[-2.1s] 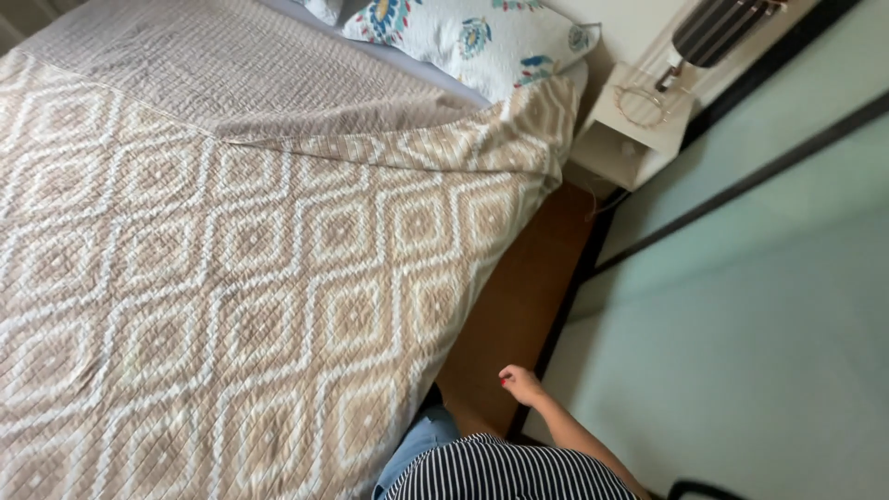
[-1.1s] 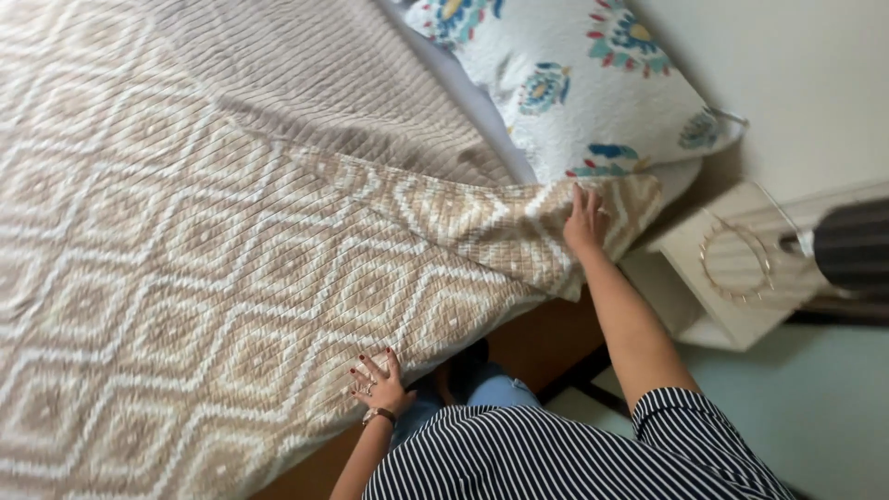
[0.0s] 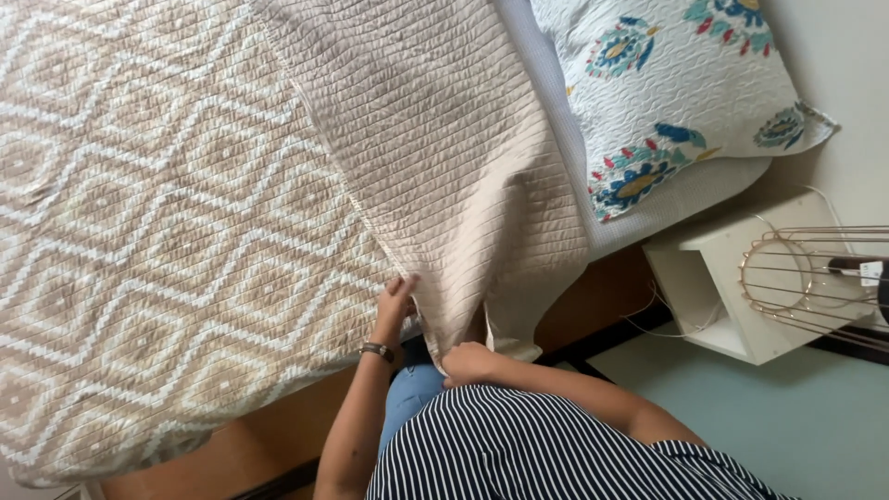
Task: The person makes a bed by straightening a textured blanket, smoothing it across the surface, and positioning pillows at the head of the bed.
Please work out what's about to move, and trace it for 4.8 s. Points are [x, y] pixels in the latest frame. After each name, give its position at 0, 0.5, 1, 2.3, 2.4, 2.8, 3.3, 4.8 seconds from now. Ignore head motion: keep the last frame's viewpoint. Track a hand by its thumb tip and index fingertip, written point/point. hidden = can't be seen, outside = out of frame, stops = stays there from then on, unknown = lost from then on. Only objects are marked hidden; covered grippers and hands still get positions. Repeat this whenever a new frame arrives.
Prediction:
beige diamond-patterned quilted blanket: [271, 201] [273, 204] [282, 195] [271, 191] [272, 200] [260, 209] [250, 223] [296, 215]
left hand: [408, 278]/[414, 287] [403, 321]/[403, 319] [419, 322]/[414, 324] [387, 325]/[381, 332] [390, 330]/[386, 340] [386, 327]/[385, 336] [336, 293]/[341, 292] [366, 345]/[364, 347]
right hand: [444, 382]/[457, 376] [514, 289]/[518, 284] [578, 250]/[588, 250] [572, 255]/[588, 251] [579, 257]/[586, 261] [576, 261]/[576, 262] [572, 271]/[577, 271] [584, 267]/[588, 266]

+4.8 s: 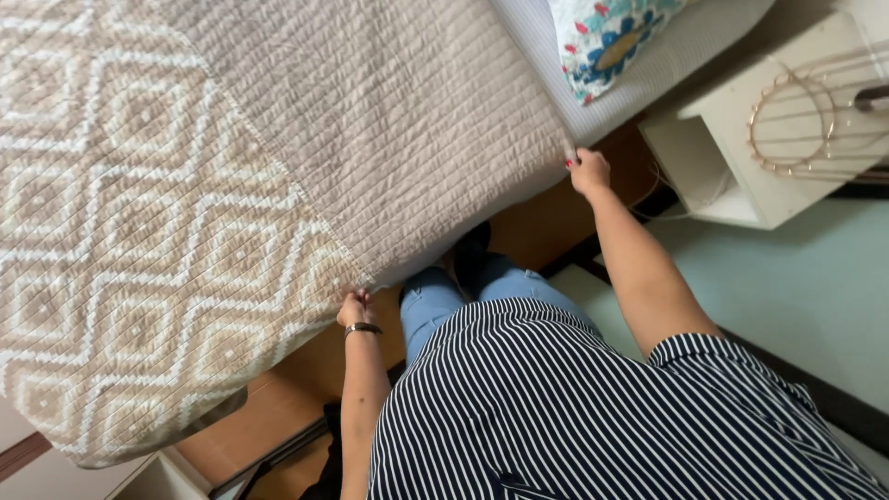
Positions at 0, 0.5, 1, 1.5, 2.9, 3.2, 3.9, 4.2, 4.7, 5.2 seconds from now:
beige diamond-patterned quilted blanket: [243, 174] [256, 174] [256, 204] [242, 189] [169, 139] [169, 137] [165, 77] [170, 56] [206, 98] [206, 98]
white floral quilted pillow: [614, 35] [614, 35] [614, 35] [614, 35] [614, 35] [614, 35] [614, 35] [614, 35] outside outside
left hand: [357, 293]/[356, 295] [350, 300]/[353, 302] [383, 286]/[384, 290] [374, 286]/[373, 291] [369, 270]/[362, 275] [372, 271]/[361, 274] [362, 280]/[357, 286] [360, 263]/[357, 283] [469, 143]/[428, 134] outside
right hand: [570, 165]/[574, 163] [570, 170]/[571, 167] [567, 159]/[577, 153] [565, 160]/[575, 158] [573, 165]/[583, 157] [496, 181]/[502, 149] [487, 237]/[474, 197] [545, 134]/[538, 120] outside outside

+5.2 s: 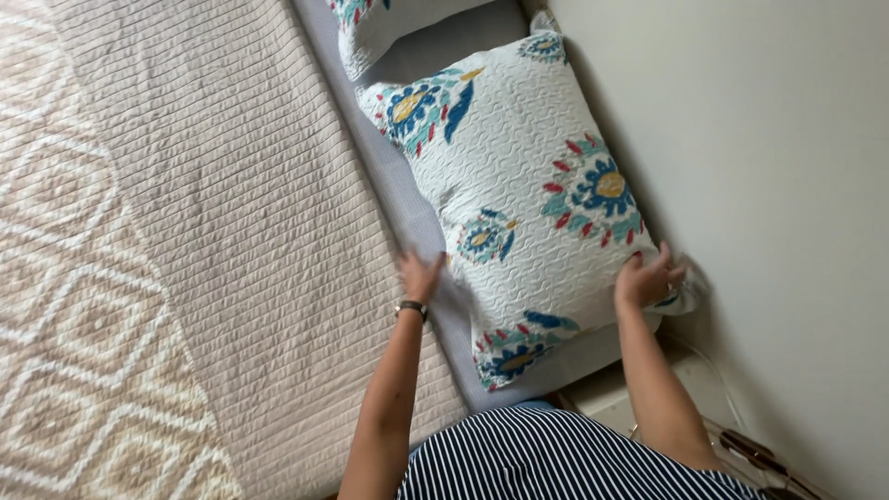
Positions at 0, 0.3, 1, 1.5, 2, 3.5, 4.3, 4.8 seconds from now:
beige diamond-patterned quilted blanket: [187, 264] [187, 264] [187, 264] [187, 264] [187, 264] [187, 264] [166, 371] [171, 376]
white floral quilted pillow: [389, 25] [389, 25] [429, 20] outside [441, 15] [441, 15] hidden hidden
left hand: [445, 253]/[416, 247] [398, 238]/[347, 221] [393, 227]/[356, 223] [391, 222]/[354, 218] [394, 227]/[358, 217] [393, 236]/[357, 222] [266, 482]/outside outside
right hand: [640, 249]/[660, 242] [508, 130]/[506, 123] outside/[458, 2] [482, 14]/[488, 19] [516, 17]/outside [514, 270]/[531, 232] [470, 393]/[480, 385] [476, 403]/[484, 400]

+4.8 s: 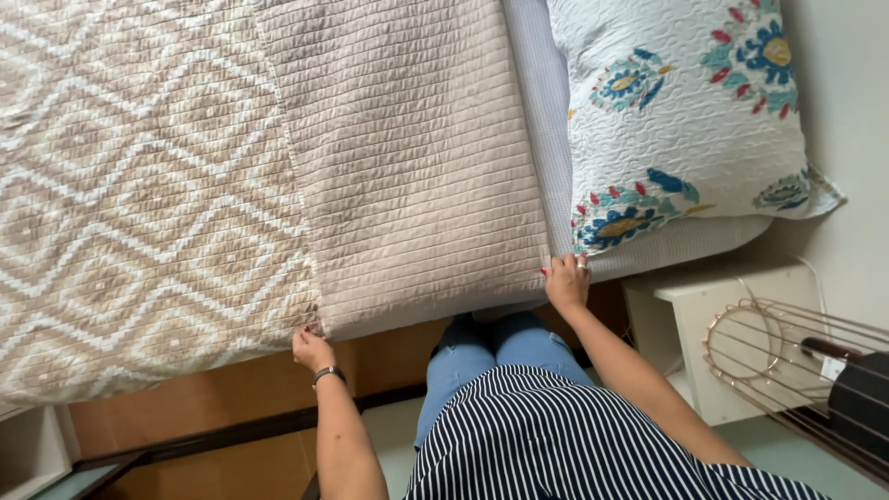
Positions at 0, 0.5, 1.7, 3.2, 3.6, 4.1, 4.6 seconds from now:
beige diamond-patterned quilted blanket: [271, 174] [255, 171] [264, 125] [284, 112] [297, 111] [281, 102] [260, 147]
left hand: [306, 322]/[312, 328] [330, 296]/[326, 310] [297, 205]/[298, 205] [249, 74]/[244, 76] [247, 80]/[243, 83] [295, 216]/[284, 217] [330, 318]/[326, 316]
right hand: [546, 270]/[555, 269] [543, 285]/[551, 283] [332, 316]/[344, 314] [328, 326]/[324, 328] [324, 329]/[323, 331] [380, 309]/[377, 309] [467, 291]/[489, 265]

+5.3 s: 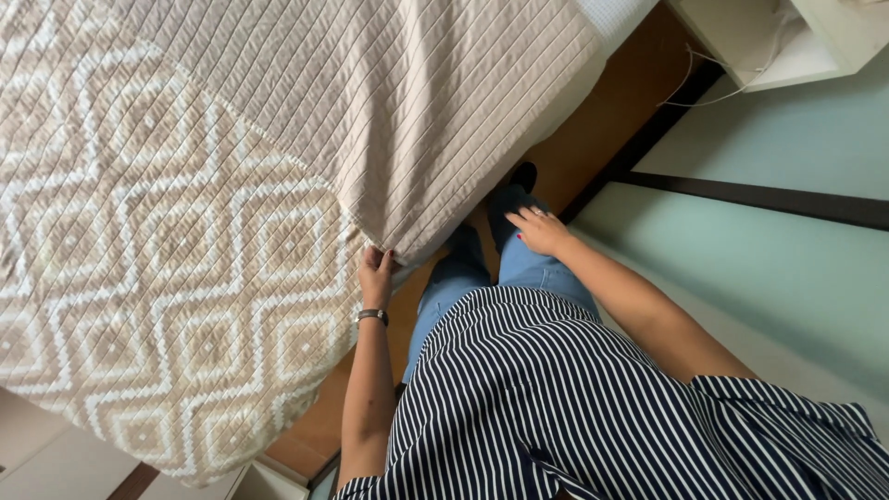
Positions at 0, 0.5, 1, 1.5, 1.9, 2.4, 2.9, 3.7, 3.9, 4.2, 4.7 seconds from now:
beige diamond-patterned quilted blanket: [243, 187] [250, 141] [281, 112] [291, 119] [266, 147] [256, 258] [256, 258] [210, 323] [174, 303] [171, 302] [163, 288]
left hand: [388, 251]/[384, 251] [307, 176]/[323, 190] [250, 147]/[247, 132] [238, 146]/[237, 144] [287, 177]/[281, 174] [299, 343]/[260, 347] [312, 384]/[268, 404] [238, 466]/[201, 470] [231, 462]/[206, 457] [210, 471]/[213, 463] [212, 480]/[217, 472]
right hand: [519, 231]/[504, 213] [574, 129]/[572, 115] [587, 69]/[599, 52] [589, 77]/[600, 78] [551, 101]/[554, 63] [481, 262]/[476, 251] [506, 270]/[506, 268] [442, 354]/[452, 353] [443, 377]/[439, 370] [437, 385]/[437, 384] [415, 381]/[411, 377]

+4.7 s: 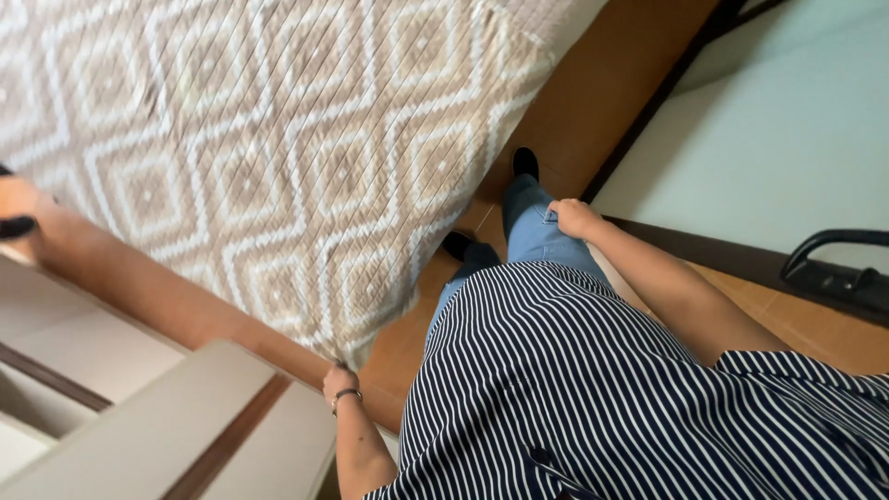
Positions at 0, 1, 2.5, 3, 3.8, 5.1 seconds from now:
beige diamond-patterned quilted blanket: [292, 139] [281, 30] outside outside outside outside
left hand: [342, 368]/[344, 366] [376, 166]/[339, 161] outside outside outside [517, 7]/outside
right hand: [560, 212]/[551, 217] [605, 180]/[597, 184] [625, 204]/[620, 211] [535, 100]/[546, 86] [528, 96]/[534, 101] outside

